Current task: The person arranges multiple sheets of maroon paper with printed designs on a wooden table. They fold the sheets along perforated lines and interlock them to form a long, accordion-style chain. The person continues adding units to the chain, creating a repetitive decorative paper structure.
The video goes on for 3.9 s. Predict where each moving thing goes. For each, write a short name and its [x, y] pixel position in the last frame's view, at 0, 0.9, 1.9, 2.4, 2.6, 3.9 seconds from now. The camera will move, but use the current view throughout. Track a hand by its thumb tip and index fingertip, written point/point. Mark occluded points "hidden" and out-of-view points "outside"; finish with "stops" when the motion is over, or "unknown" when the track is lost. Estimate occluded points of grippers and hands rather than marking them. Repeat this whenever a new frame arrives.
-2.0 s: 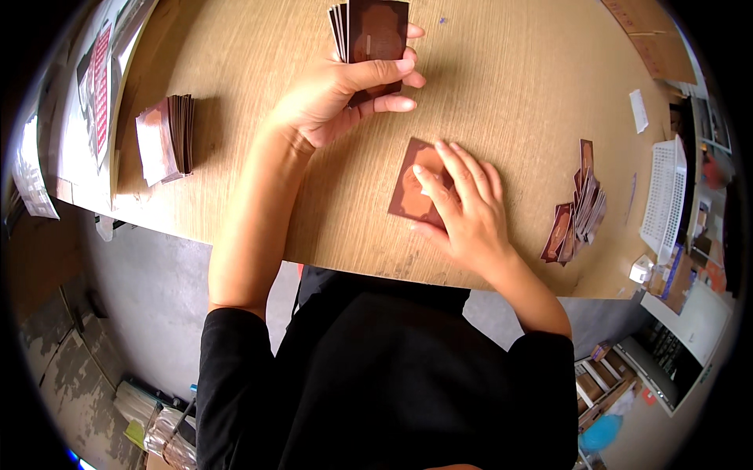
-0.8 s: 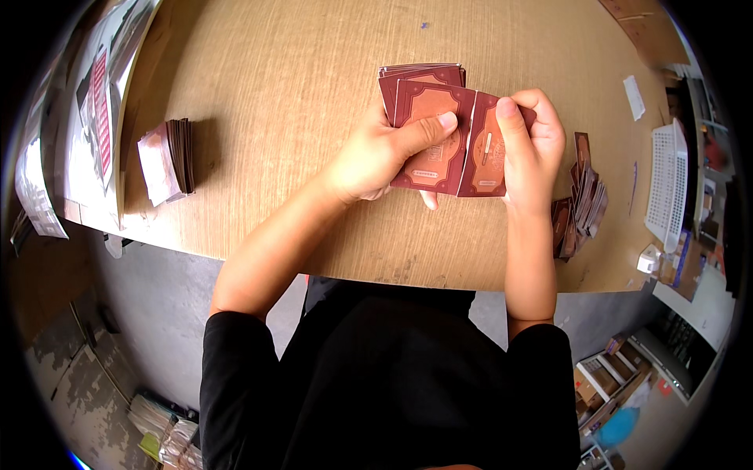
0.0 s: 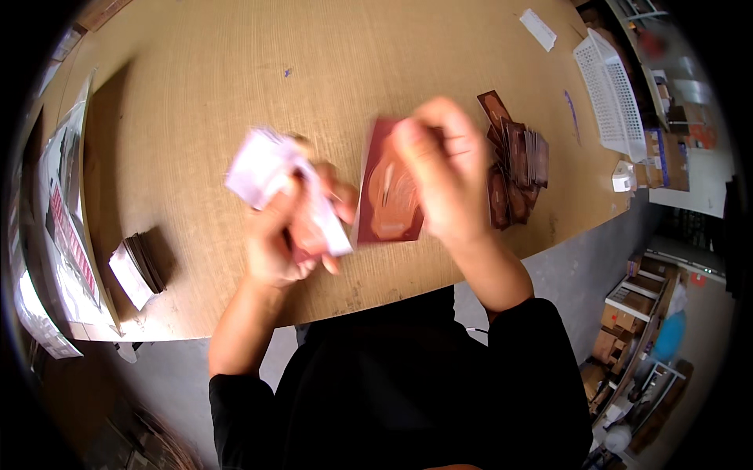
stack of maroon cards: [288, 190] [343, 171] [411, 158] [387, 135] [353, 122] [391, 191]
loose pile of maroon cards: [518, 150] [530, 156] [521, 134] [393, 99] [365, 93] [412, 158]
left hand: [266, 177]/[293, 147] [369, 164]/[376, 163] [422, 125]/[437, 142] [424, 156]/[426, 123] [397, 131]/[413, 128] [402, 153]/[442, 160]
right hand: [416, 119]/[420, 140] [477, 185]/[514, 118] [541, 133]/[545, 105] [394, 148]/[404, 99] [360, 182]/[384, 107] [399, 104]/[383, 99]

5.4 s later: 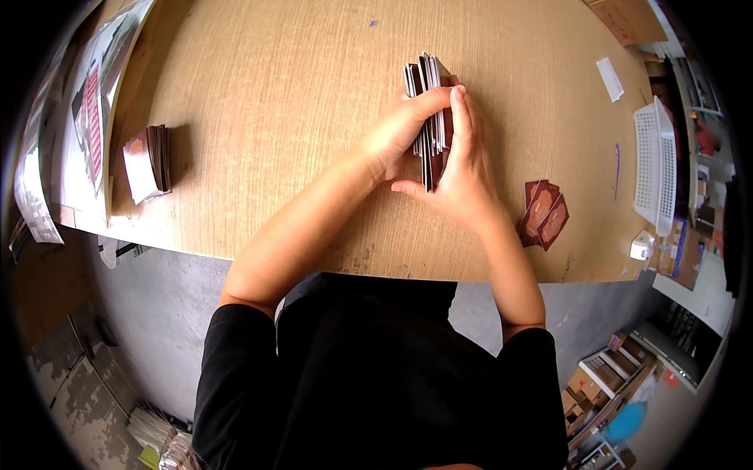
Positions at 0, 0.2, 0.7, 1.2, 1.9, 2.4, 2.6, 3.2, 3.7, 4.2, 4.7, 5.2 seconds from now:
stack of maroon cards: [429, 117] [428, 124] [455, 152] [455, 187] [467, 167] [467, 174] [470, 176] [453, 154] [462, 157] [473, 165] [462, 162] [462, 158]
small bunch of maroon cards: [544, 214] [544, 214] [544, 214] [544, 214] [532, 248] [544, 247] [557, 227] [483, 153] [478, 154] hidden hidden hidden
single maroon card: hidden hidden hidden hidden hidden [540, 253] [540, 253] [540, 253] [522, 247] [550, 246] [478, 163] hidden
left hand: [452, 86]/[456, 99] [438, 68]/[452, 94] [479, 200]/[486, 168] [468, 160]/[477, 169] [434, 99]/[496, 145] [437, 104]/[506, 159] [459, 131]/[504, 163] [438, 123]/[494, 125] [446, 129]/[492, 134] [456, 145]/[500, 142] [470, 171]/[491, 157] [496, 154]/[503, 149]
right hand: [399, 181]/[462, 90] [396, 176]/[454, 86] [422, 192]/[473, 111] [424, 198]/[455, 169] [495, 285]/[514, 235] [541, 251]/[547, 226] [553, 232]/[566, 203] [441, 192]/[480, 141] [496, 273]/[525, 232] [536, 278]/[552, 238] [433, 219]/[501, 115] [445, 191]/[488, 97]

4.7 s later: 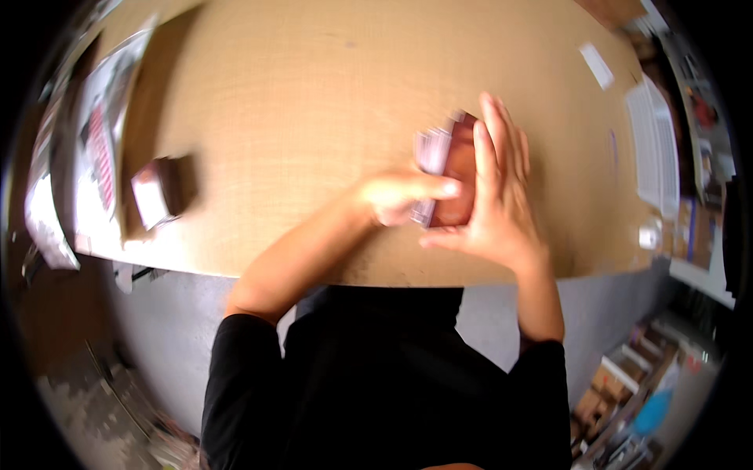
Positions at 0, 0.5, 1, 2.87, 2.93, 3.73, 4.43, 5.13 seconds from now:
stack of maroon cards: [447, 172] [450, 168] [281, 179] [180, 180] stops
maroon card with peel-open tab: hidden hidden hidden [246, 184] [278, 187] [456, 105] [431, 137] [429, 132]
left hand: [455, 179]/[479, 164] [480, 160]/[491, 155] [295, 177]/[329, 151] [184, 220]/[181, 202] [205, 201]/[221, 187] [424, 139]/[436, 130] [421, 159]/[431, 157] [410, 150]/[414, 149]
right hand: [426, 229]/[478, 121] [437, 201]/[465, 105] [303, 204]/[216, 139] [252, 177]/[209, 111] [285, 182]/[238, 119] [446, 136]/[475, 114] [431, 146]/[442, 116] [456, 132]/[459, 129]

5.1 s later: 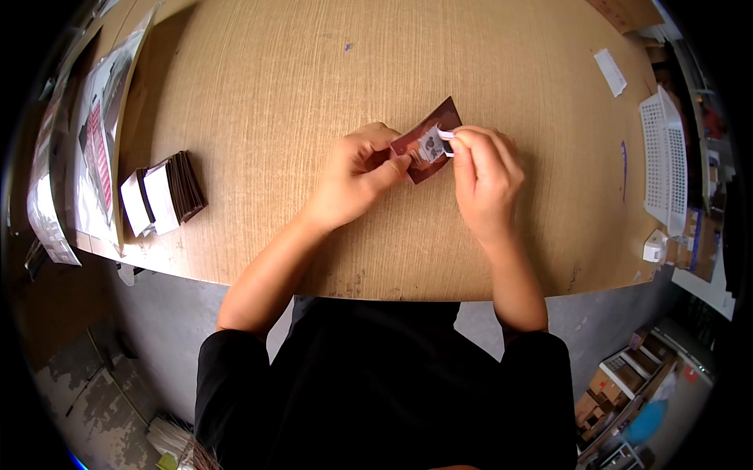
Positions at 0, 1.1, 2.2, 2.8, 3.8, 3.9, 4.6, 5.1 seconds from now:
maroon card with peel-open tab: [426, 141] [405, 127] [423, 132] stops
maroon card with peel-open tab: hidden hidden [169, 194] [357, 135] [409, 121] [411, 122] [420, 147] [414, 160]
left hand: [405, 160]/[410, 159] [376, 126]/[366, 109] [176, 229]/[154, 163] [371, 194]/[315, 97] [410, 174]/[415, 151] [409, 175]/[416, 154] [416, 193]/[419, 182] [400, 185]/[393, 179]
right hand: [454, 142]/[458, 139] [457, 131]/[457, 131] [474, 129]/[470, 124] [427, 187]/[415, 143] [425, 170]/[434, 133] [425, 169]/[432, 131] [418, 172]/[427, 154] [447, 145]/[450, 148]

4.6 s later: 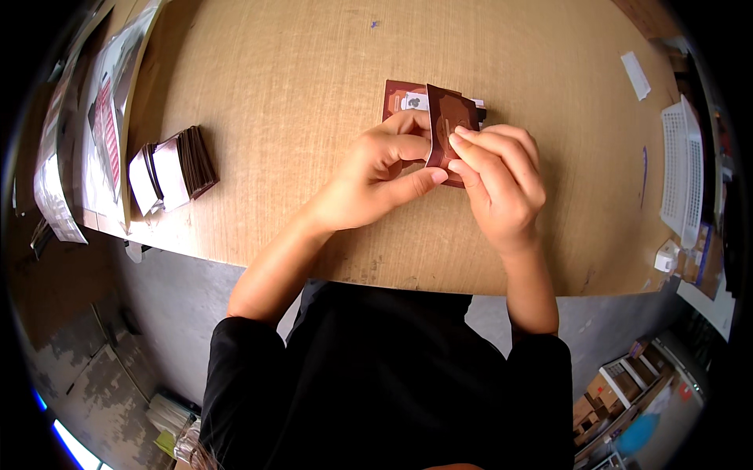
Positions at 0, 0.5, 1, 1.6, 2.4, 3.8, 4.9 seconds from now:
maroon card with peel-open tab: [451, 132] [442, 145] [430, 165] [411, 105] [433, 110] [407, 107] [407, 107]
maroon card with peel-open tab: hidden hidden hidden hidden hidden [169, 169] [444, 118]
left hand: [445, 179]/[448, 169] [427, 170]/[420, 163] [400, 177]/[392, 180] [382, 94]/[382, 75] [430, 133]/[448, 86] [190, 201]/[162, 128] [458, 176]/[398, 39]
right hand: [447, 157]/[459, 139] [478, 132]/[481, 135] [502, 124]/[492, 140] [485, 126]/[488, 117] [498, 119]/[498, 109] [510, 130]/[506, 112] [471, 160]/[485, 125]

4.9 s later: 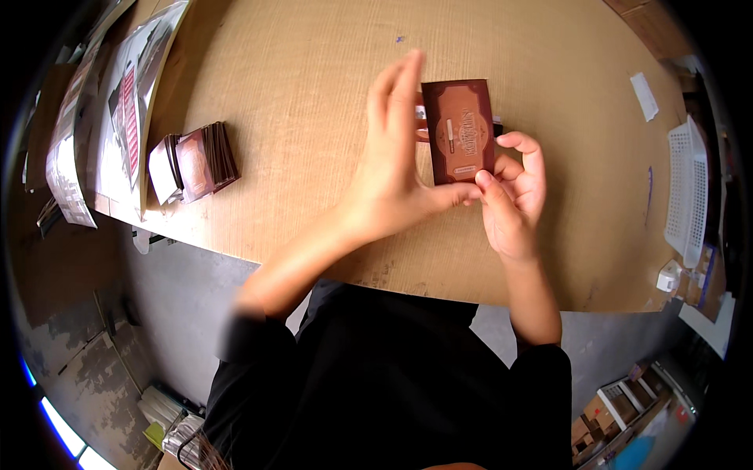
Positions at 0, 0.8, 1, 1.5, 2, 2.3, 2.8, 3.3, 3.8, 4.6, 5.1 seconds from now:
maroon card with peel-open tab: [495, 126] [495, 126] [495, 126] [495, 126] [495, 126] [495, 126] [495, 126] [474, 131] [470, 132] [440, 140] [440, 140]
maroon card with peel-open tab: [421, 115] [421, 115] [421, 115] [421, 115] [421, 115] [421, 115] [421, 115] [452, 128] [447, 127] [436, 133] [436, 133]
maroon card with peel-open tab: [459, 132] [462, 151] [456, 160] [458, 164] [410, 143] [382, 110] [401, 119] [422, 123] [425, 124] [433, 126] [418, 120]
left hand: [469, 187]/[421, 56] [450, 196]/[448, 186] [446, 197]/[444, 189] [436, 177]/[430, 176] [380, 123]/[376, 125] [352, 96]/[348, 92] [385, 128]/[379, 83] [423, 148]/[433, 97] [429, 150]/[438, 100] [427, 152]/[437, 85] [215, 199]/[192, 119]
right hand: [482, 172]/[496, 140] [461, 184]/[472, 148] [461, 184]/[470, 157] [524, 153]/[516, 167] [481, 164]/[490, 171] [474, 162]/[485, 159] [497, 151]/[514, 120] [472, 149]/[485, 94] [468, 152]/[481, 99] [475, 155]/[483, 99] [478, 155]/[488, 99]

